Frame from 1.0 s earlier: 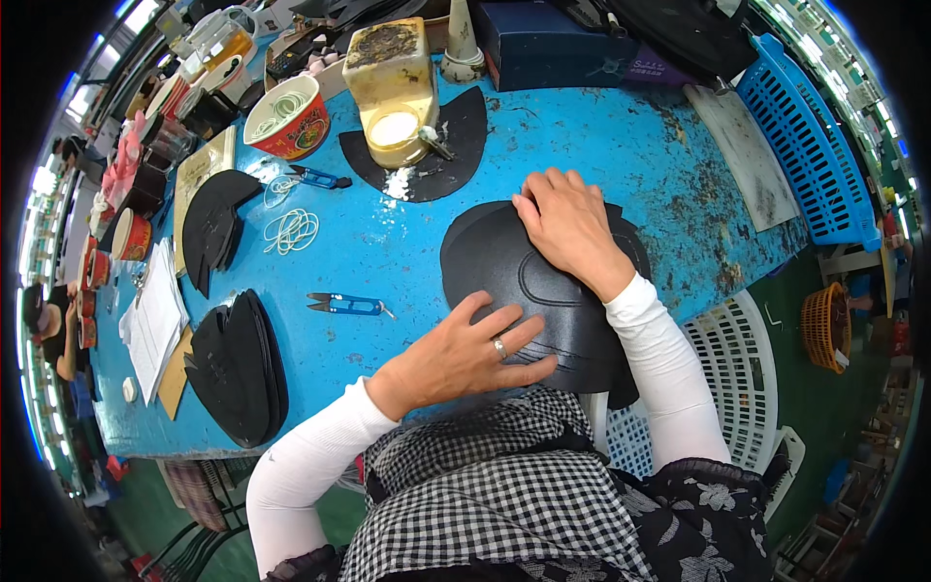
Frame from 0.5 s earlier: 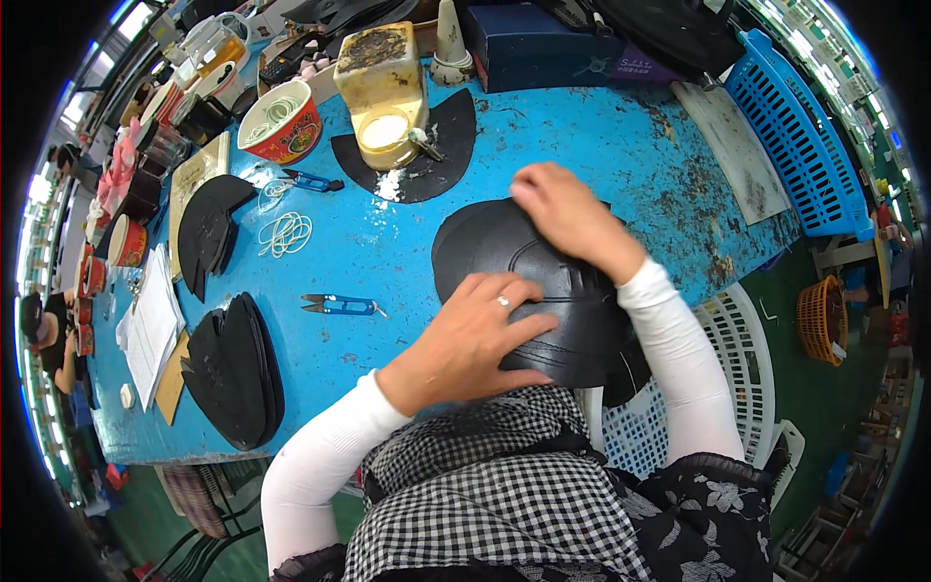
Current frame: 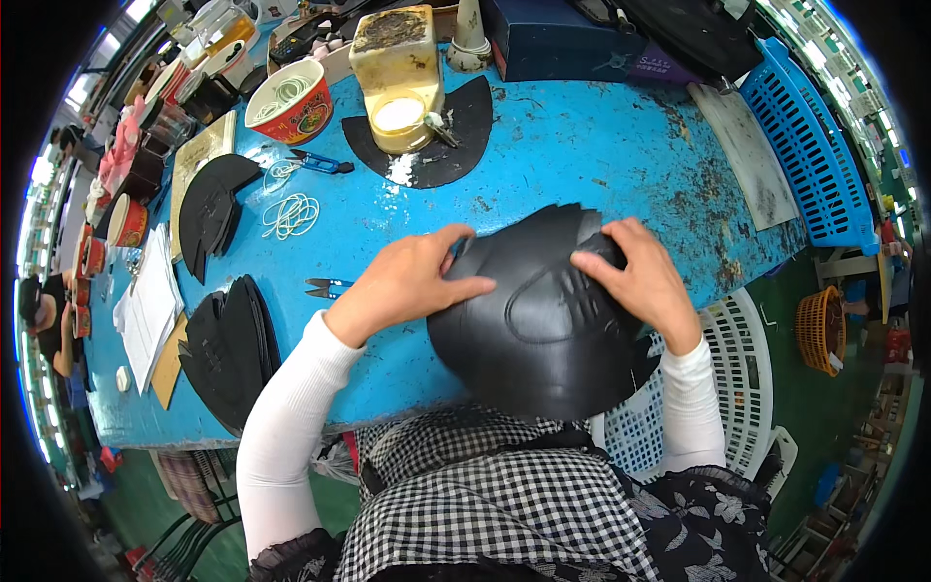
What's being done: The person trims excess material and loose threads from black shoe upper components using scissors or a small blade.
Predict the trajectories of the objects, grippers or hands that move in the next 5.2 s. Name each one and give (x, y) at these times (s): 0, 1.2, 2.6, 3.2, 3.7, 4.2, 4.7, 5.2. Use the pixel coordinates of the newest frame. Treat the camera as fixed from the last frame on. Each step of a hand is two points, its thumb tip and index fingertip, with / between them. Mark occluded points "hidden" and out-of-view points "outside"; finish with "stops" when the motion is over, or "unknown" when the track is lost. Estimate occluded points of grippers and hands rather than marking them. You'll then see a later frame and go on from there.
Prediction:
stack of black shoe uppers: (538, 313) (433, 369) (424, 386) (381, 404) (361, 414) (362, 419) (374, 408) (371, 403)
left hand: (479, 286)/(463, 230) (358, 428)/(365, 349) (368, 403)/(383, 352) (322, 440)/(345, 385) (287, 464)/(317, 401) (285, 477)/(305, 414) (307, 493)/(298, 410) (304, 472)/(338, 389)
right hand: (574, 259)/(603, 238) (557, 356)/(506, 300) (517, 277)/(479, 271) (507, 333)/(467, 300) (489, 383)/(476, 387) (471, 399)/(460, 413) (467, 331)/(436, 336) (461, 304)/(436, 282)

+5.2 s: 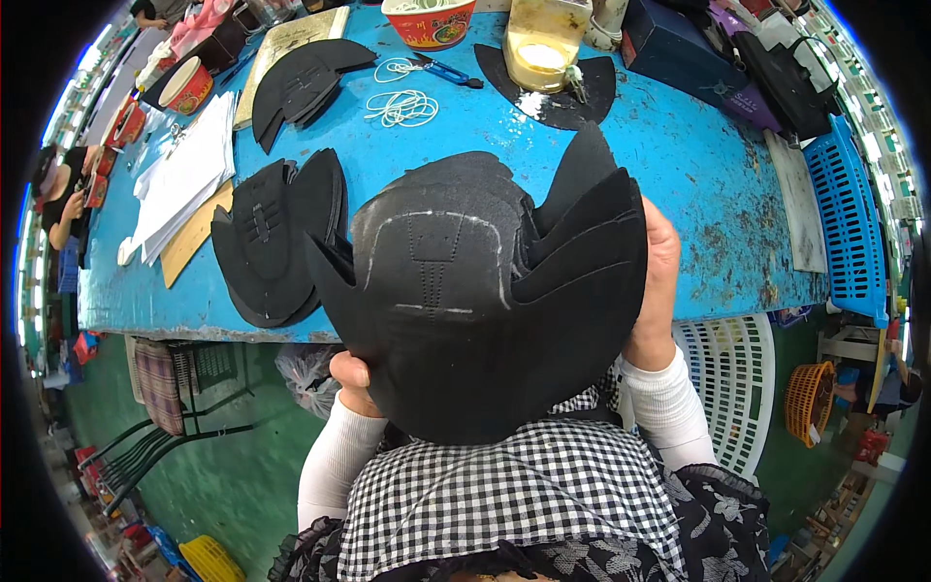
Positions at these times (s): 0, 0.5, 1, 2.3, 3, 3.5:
left hand: (341, 378)/(407, 293) (358, 365)/(413, 290) (359, 367)/(418, 285) (403, 343)/(436, 287) (397, 342)/(410, 266) (405, 330)/(394, 241)
right hand: (608, 219)/(585, 194) (557, 237)/(523, 179) (637, 183)/(564, 143) (614, 253)/(561, 186) (599, 254)/(571, 204) (573, 289)/(541, 262)

